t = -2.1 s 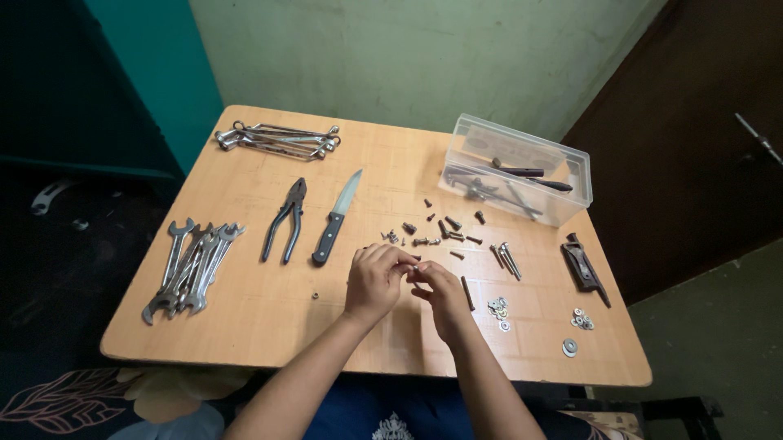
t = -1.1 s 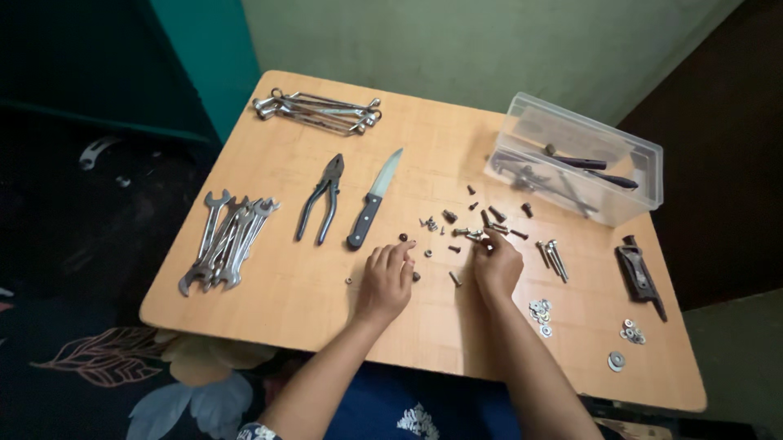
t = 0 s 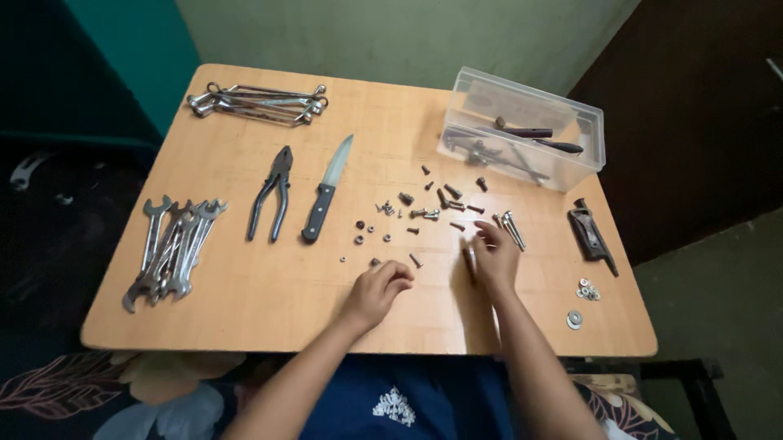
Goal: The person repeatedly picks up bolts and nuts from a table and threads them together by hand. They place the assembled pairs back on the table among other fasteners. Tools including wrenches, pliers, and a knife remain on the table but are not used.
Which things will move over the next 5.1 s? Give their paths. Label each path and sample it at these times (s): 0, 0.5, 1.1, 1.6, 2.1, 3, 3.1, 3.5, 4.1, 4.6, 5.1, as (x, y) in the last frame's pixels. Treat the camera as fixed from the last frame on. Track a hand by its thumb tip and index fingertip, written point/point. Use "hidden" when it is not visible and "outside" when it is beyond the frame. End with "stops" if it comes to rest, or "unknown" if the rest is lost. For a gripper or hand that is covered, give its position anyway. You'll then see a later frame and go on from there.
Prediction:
small thin bolt: (458, 226) (420, 243) (406, 263) (408, 272) (412, 277) (418, 278) (417, 279) (420, 278) (430, 219) (437, 203) (432, 200)
small silver nut: hidden (399, 254) (401, 264) (405, 266) (408, 270) (414, 271) (413, 272) (416, 271) (426, 215) (434, 200) (429, 197)
left hand: (408, 280)/(405, 276) (400, 260)/(397, 245) (396, 262)/(399, 264) (396, 274)/(391, 236) (411, 272)/(406, 268) (403, 275)/(397, 245) (405, 268)/(403, 250) (418, 263)/(413, 259) (419, 205)/(413, 186) (430, 197)/(429, 198) (417, 212)/(422, 183)
right hand: (480, 237)/(478, 223) (429, 248)/(429, 243) (408, 272)/(409, 266) (415, 277)/(411, 270) (419, 281)/(419, 274) (423, 281)/(429, 276) (425, 282)/(428, 277) (435, 281)/(431, 279) (445, 222)/(443, 221) (450, 206)/(447, 204) (449, 205)/(444, 203)

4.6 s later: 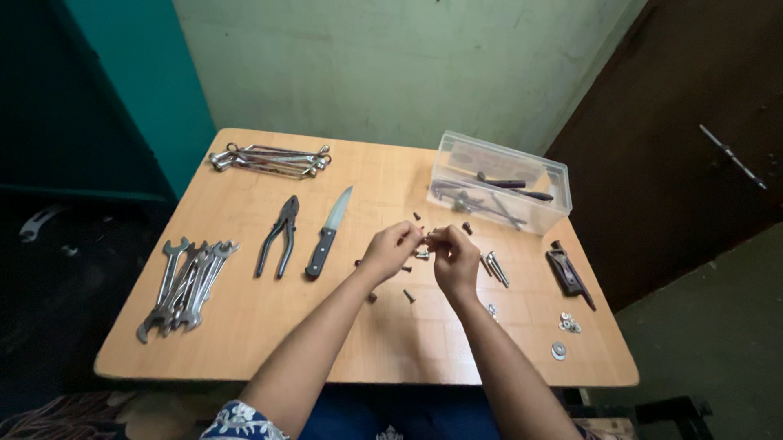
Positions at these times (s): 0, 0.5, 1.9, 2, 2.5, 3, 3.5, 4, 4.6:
small thin bolt: (427, 240) (423, 236) (428, 238) (430, 237) (432, 225) (426, 214) stops
small silver nut: (425, 238) (420, 235) (426, 238) (428, 237) (428, 225) (423, 214) (426, 215) stops
left hand: (422, 235)/(421, 237) (410, 249)/(414, 223) (423, 245)/(421, 236) (423, 242)/(422, 235) (422, 227)/(419, 223) (417, 215)/(417, 210) (419, 217)/(420, 210) (419, 218)/(418, 212) (422, 220)/(424, 215)
right hand: (439, 242)/(436, 241) (438, 242)/(433, 240) (430, 240)/(423, 239) (435, 238)/(428, 234) (440, 219)/(436, 225) (429, 218)/(434, 210) (427, 221)/(432, 210) (431, 217)/(432, 212) (434, 215)/(435, 211)

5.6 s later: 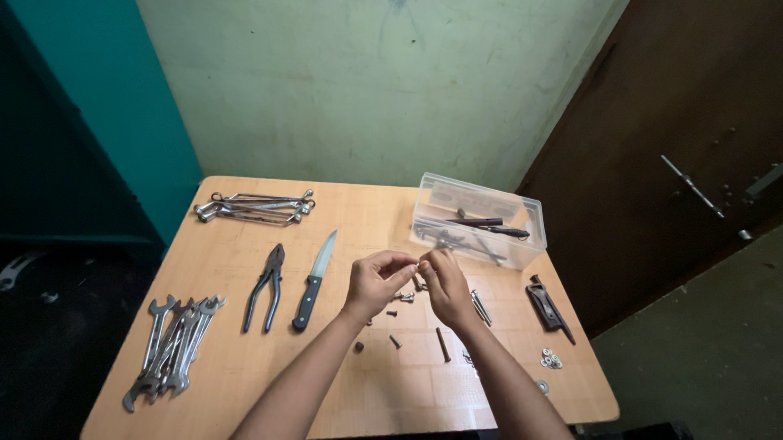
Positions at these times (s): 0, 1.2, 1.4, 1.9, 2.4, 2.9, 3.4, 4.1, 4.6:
small thin bolt: (420, 263) (428, 286) (424, 293) stops
long rusty bolt: (443, 345) (443, 345) (443, 345) (443, 345) (443, 345) (443, 345) (446, 331) (419, 330) (431, 319)
dark hex nut: (358, 347) (358, 347) (358, 347) (358, 347) (379, 340) (385, 331) (391, 322) (409, 333) (359, 296)
left hand: (412, 270)/(412, 262) (370, 299)/(366, 282) (354, 308)/(354, 300) (352, 353)/(361, 337) (381, 344)/(380, 337) (386, 330)/(399, 321) (392, 325)/(392, 315) (410, 335)/(411, 330) (361, 303)/(357, 294)
right hand: (422, 264)/(422, 263) (432, 287)/(435, 285) (425, 294)/(427, 291) (394, 338)/(392, 330) (415, 329)/(416, 318) (495, 307)/(492, 298) (446, 332)/(453, 333) (417, 334)/(419, 326) (442, 328)/(439, 318)

